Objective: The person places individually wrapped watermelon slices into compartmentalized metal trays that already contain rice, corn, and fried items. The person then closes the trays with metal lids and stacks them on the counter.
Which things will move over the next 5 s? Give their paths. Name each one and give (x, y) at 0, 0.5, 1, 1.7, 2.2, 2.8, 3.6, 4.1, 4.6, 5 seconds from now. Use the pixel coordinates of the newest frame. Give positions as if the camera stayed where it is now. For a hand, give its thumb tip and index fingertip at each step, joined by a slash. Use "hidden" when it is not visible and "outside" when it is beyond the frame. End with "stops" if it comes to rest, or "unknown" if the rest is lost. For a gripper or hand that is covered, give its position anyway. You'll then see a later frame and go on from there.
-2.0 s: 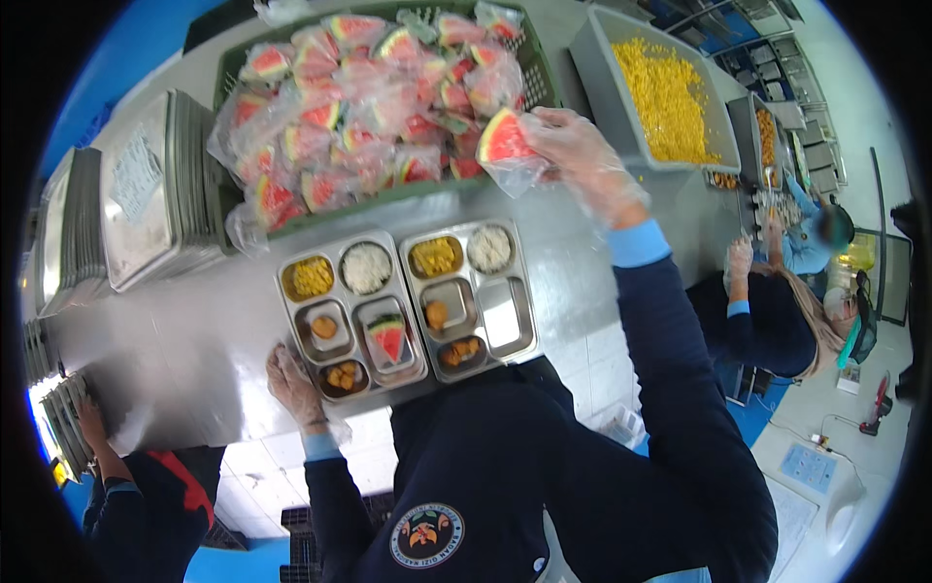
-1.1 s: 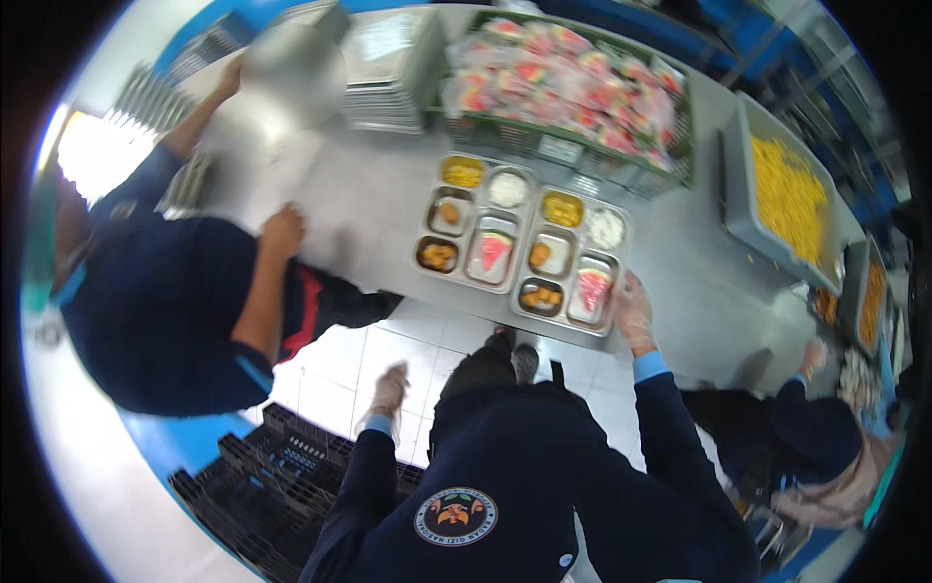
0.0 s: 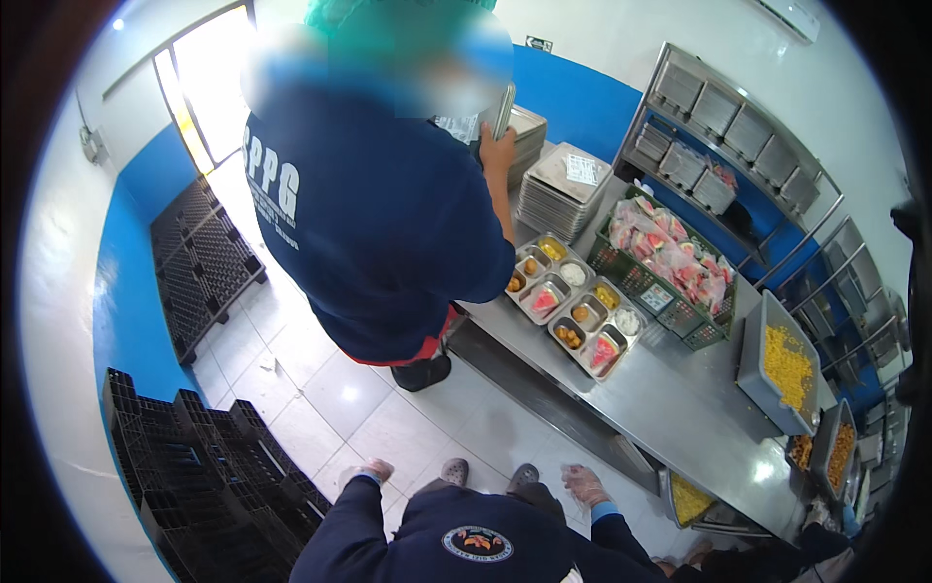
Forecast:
left hand: (384, 477)/(385, 474) (443, 435)/(442, 433) (403, 450)/(398, 453) (420, 445)/(419, 446) (421, 447)/(418, 448) (557, 490)/(550, 482) (596, 566)/(589, 566) (684, 572)/(694, 555) outside/(777, 509) (694, 512)/(703, 500)
right hand: (563, 476)/(561, 474) (570, 527)/(567, 533) (554, 499)/(556, 498) (553, 511)/(552, 509) (517, 446)/(522, 414) (610, 581)/(614, 573) outside outside outside outside

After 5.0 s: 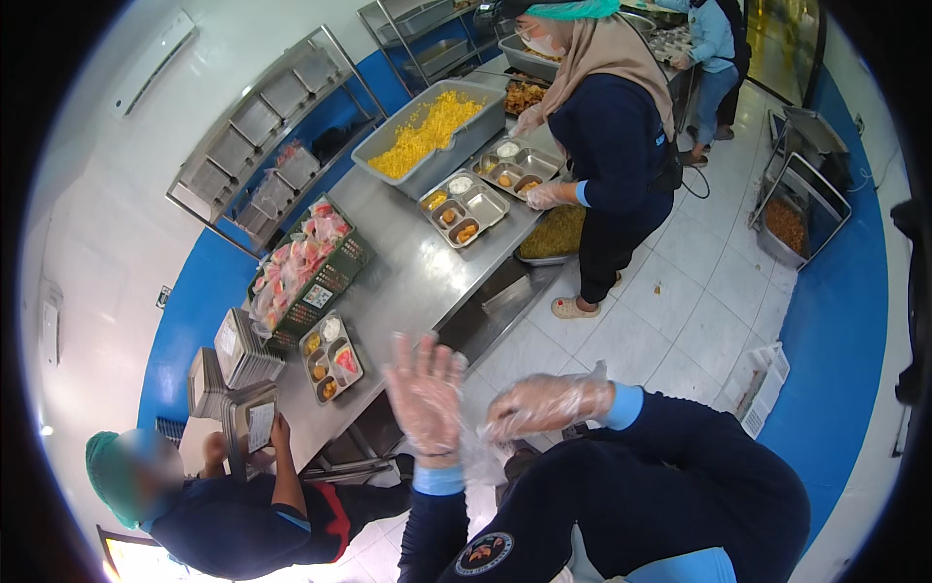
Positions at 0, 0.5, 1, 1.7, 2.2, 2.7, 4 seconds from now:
left hand: (376, 375)/(404, 336) (534, 389)/(547, 383) (499, 407)/(514, 403) (454, 438)/(464, 438) (492, 415)/(493, 410) (469, 480)/(475, 488) (373, 379)/(375, 378)
right hand: (490, 436)/(494, 432) (495, 447)/(456, 409) (501, 437)/(472, 422) (657, 561)/(586, 551) (533, 400)/(502, 389) (654, 417)/(661, 422) (315, 236)/(321, 241)

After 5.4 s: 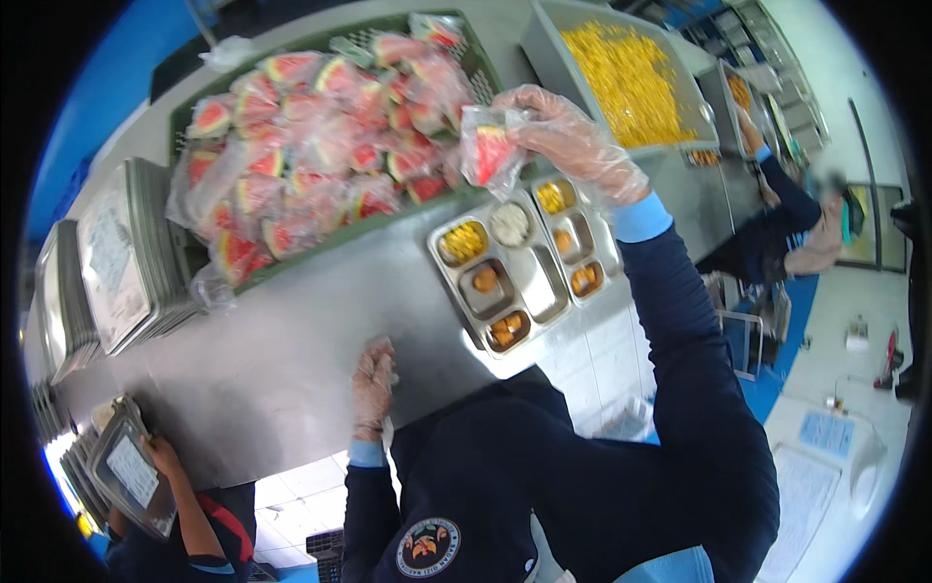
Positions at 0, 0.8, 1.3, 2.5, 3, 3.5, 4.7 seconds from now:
wrapped watermelon slice: (491, 150) (526, 284) stops
wrapped watermelon slice: hidden hidden hidden (439, 104) (418, 105) (418, 179) (592, 254)
left hand: (386, 357)/(388, 345) (388, 341)/(392, 328) (384, 343)/(386, 329) (375, 340)/(380, 327) (375, 341)/(379, 327) (366, 287)/(363, 256) (806, 443)/(807, 427)
right hand: (512, 132)/(498, 112) (525, 276)/(539, 271) (517, 275)/(523, 274) (471, 110)/(472, 98) (431, 119)/(416, 112) (445, 128)/(427, 140) (596, 244)/(604, 233)

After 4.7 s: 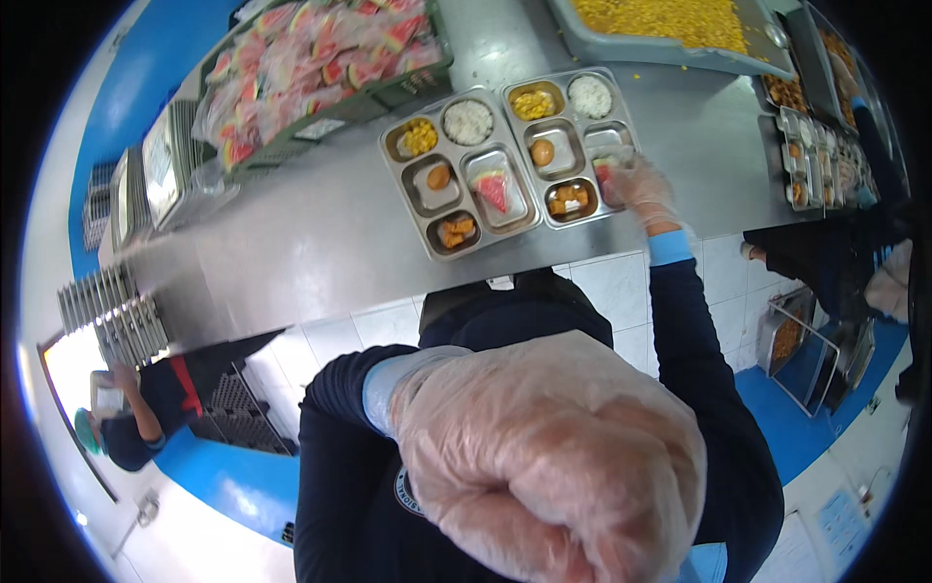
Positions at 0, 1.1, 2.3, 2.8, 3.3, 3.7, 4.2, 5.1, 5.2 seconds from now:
wrapped watermelon slice: (610, 178) (216, 297) (216, 297) (216, 297) (216, 297) hidden hidden hidden hidden
metal compartment tray with food: (459, 172) (338, 221) (173, 297) stops
metal compartment tray with food: (572, 146) (443, 187) (201, 274) stops
left hand: outside (234, 265)/(240, 244) (279, 324)/(282, 318) (327, 265)/(328, 240) (287, 284)/(297, 163) (221, 177)/(245, 145) (389, 9)/(400, 14) (393, 6)/(397, 3) (393, 8)/(395, 6)
right hand: (611, 164)/(632, 157) (524, 193)/(535, 176) (278, 272)/(291, 267) (450, 231)/(451, 237) (387, 305)/(394, 304) (355, 306)/(348, 297) (446, 277)/(463, 273) (493, 298)/(504, 295) (498, 296)/(508, 294)

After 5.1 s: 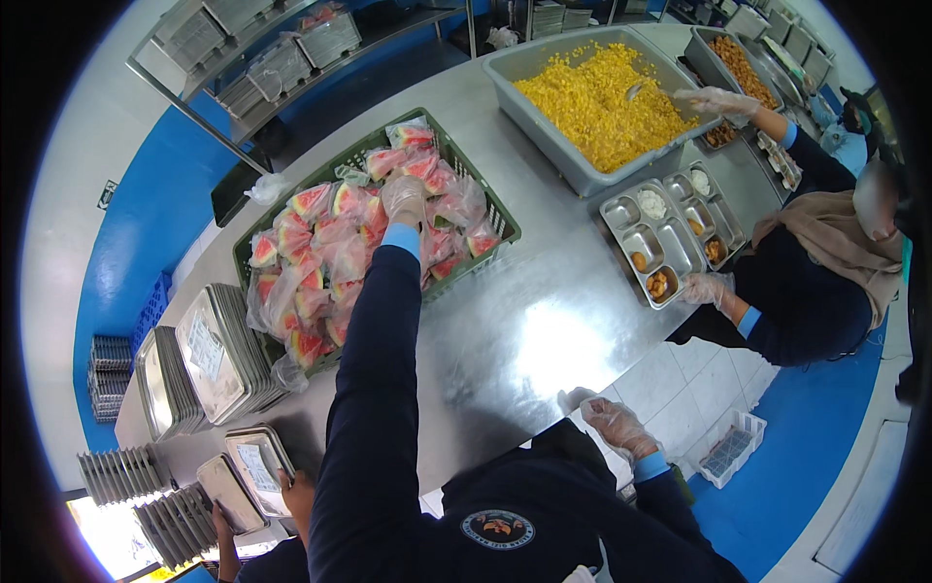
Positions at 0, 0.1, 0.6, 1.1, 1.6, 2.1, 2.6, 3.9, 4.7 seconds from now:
wrapped watermelon slice: hidden hidden (403, 171) (414, 174) (561, 347) (664, 265) hidden hidden hidden
metal compartment tray with food: (651, 243) (651, 243) (651, 243) (651, 243) (651, 243) (651, 243) (651, 243) (651, 243) (524, 327)
left hand: (415, 184)/(414, 180) (411, 185)/(409, 182) (408, 161)/(404, 171) (419, 175)/(419, 159) (582, 352)/(574, 334) (497, 398)/(489, 390) (434, 414)/(436, 406) (413, 427)/(416, 420) (497, 362)/(503, 335)
right hand: (586, 414)/(588, 409) (589, 411)/(591, 407) (599, 409)/(599, 403) (600, 372)/(594, 372) (619, 340)/(608, 316) (675, 256)/(675, 260) (450, 197)/(457, 191) (422, 193)/(430, 191) (524, 334)/(513, 315)

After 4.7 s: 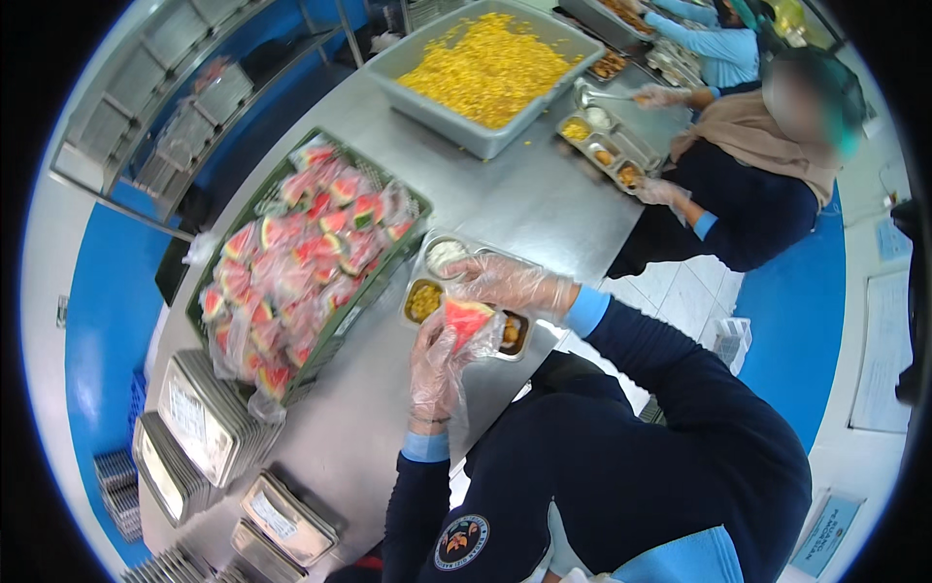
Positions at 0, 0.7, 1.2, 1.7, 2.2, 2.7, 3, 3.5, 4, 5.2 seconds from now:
wrapped watermelon slice: (469, 322) (565, 201) (549, 218) (443, 386) stops
metal compartment tray with food: (466, 294) (467, 307) (462, 317) (468, 311) (444, 346) (377, 437) stops
metal compartment tray with food: (609, 149) (609, 149) (513, 232) (520, 225) (498, 263) (430, 365) (379, 445) stops
small stack of metal lids with labels: (195, 418) (195, 418) (195, 418) (195, 418) (195, 418) (195, 418) (195, 418) (198, 422) (190, 421) (374, 455)
left hand: (444, 329)/(444, 305) (448, 358)/(431, 357) (447, 375)/(430, 377) (467, 364)/(446, 363) (445, 398)/(433, 388) (257, 478)/(250, 481) (217, 451)/(215, 449) (204, 453)/(212, 454) (197, 461)/(201, 460) (367, 493)/(356, 484)
right hand: (460, 294)/(447, 282) (563, 199)/(557, 196) (545, 211)/(543, 200) (544, 202)/(544, 192) (530, 227)/(529, 222) (482, 297)/(481, 279) (432, 330)/(431, 315) (214, 414)/(232, 402) (207, 387)/(224, 387) (403, 421)/(398, 398)

